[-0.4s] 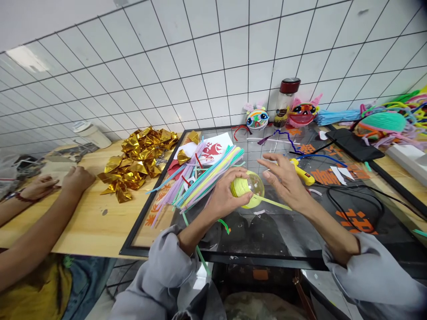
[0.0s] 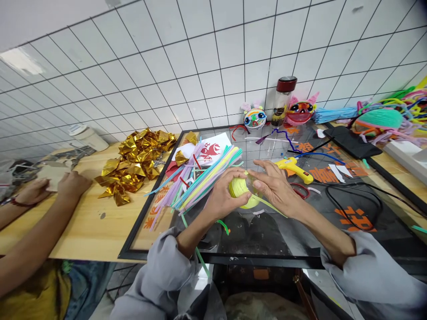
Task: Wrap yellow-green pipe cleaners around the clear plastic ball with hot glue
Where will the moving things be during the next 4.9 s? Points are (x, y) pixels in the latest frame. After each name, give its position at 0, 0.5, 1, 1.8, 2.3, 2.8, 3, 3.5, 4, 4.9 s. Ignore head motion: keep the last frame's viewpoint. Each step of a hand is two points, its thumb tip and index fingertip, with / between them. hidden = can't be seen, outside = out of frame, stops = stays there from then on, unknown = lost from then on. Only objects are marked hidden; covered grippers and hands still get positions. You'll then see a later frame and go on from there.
left hand: (249, 193)/(246, 179) (249, 193)/(245, 173) (249, 194)/(251, 175) (250, 194)/(254, 174) (251, 194)/(251, 171) (250, 195)/(240, 160) (250, 195)/(240, 160) (251, 194)/(241, 161) (250, 193)/(243, 164) (249, 192)/(245, 164)
right hand: (254, 184)/(244, 174) (250, 189)/(238, 181) (252, 178)/(251, 175) (253, 175)/(253, 181) (263, 168)/(263, 174) (268, 173)/(251, 163) (261, 179)/(242, 172) (254, 183)/(238, 191) (255, 185)/(238, 184) (254, 185)/(240, 188)

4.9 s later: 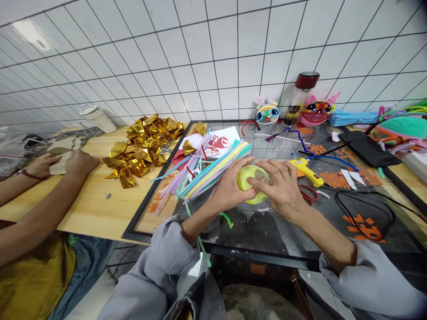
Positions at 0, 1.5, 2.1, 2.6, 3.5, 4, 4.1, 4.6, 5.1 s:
left hand: (256, 189)/(255, 160) (256, 185)/(252, 173) (257, 188)/(259, 170) (266, 210)/(261, 170) (259, 199)/(257, 167) (256, 206)/(260, 170) (256, 205)/(259, 169) (254, 200)/(255, 166) (252, 193)/(249, 163)
right hand: (263, 183)/(247, 184) (264, 190)/(260, 188) (267, 183)/(263, 185) (264, 184)/(265, 186) (304, 165)/(273, 174) (271, 179)/(267, 174) (271, 177)/(268, 173) (303, 153)/(300, 166) (297, 165)/(308, 167)

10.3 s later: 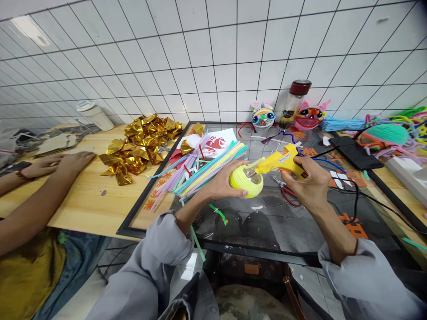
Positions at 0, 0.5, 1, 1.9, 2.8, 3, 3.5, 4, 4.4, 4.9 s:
yellow hot glue gun: (279, 160) (278, 160) (279, 159) (277, 160) (294, 159) (290, 166) stops
left hand: (249, 196)/(249, 163) (249, 197)/(250, 165) (250, 199)/(252, 165) (250, 199)/(252, 165) (248, 198)/(250, 166) (247, 199)/(250, 167) (248, 202)/(254, 167) stops
right hand: (283, 169)/(287, 164) (282, 169)/(288, 164) (280, 169)/(286, 165) (279, 169)/(284, 165) (290, 167)/(298, 166) (289, 170)/(297, 172) (265, 179)/(258, 171) (275, 180)/(264, 185) (268, 180)/(257, 183) (264, 181)/(254, 186)

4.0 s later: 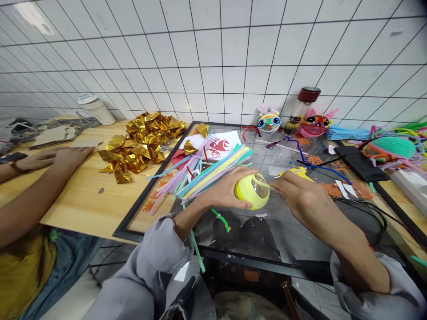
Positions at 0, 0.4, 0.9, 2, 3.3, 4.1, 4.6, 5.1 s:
left hand: (251, 209)/(259, 173) (250, 210)/(260, 174) (249, 211)/(259, 174) (248, 209)/(254, 177) (255, 193)/(254, 178) stops
right hand: (282, 189)/(271, 193) (275, 188)/(263, 190) (271, 189)/(260, 194) (265, 193)/(257, 197) (264, 196)/(253, 199) stops

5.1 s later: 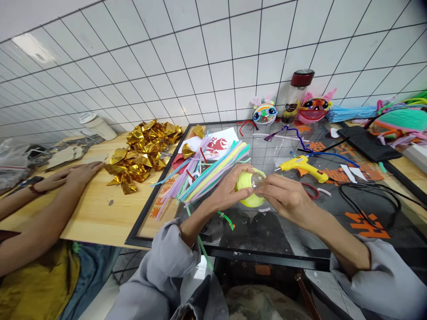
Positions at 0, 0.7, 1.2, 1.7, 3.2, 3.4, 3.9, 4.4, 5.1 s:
right hand: (265, 191)/(254, 195) (268, 184)/(251, 180) (266, 184)/(249, 181) (268, 185)/(249, 179) (266, 183)/(250, 183) (266, 184)/(248, 183) stops

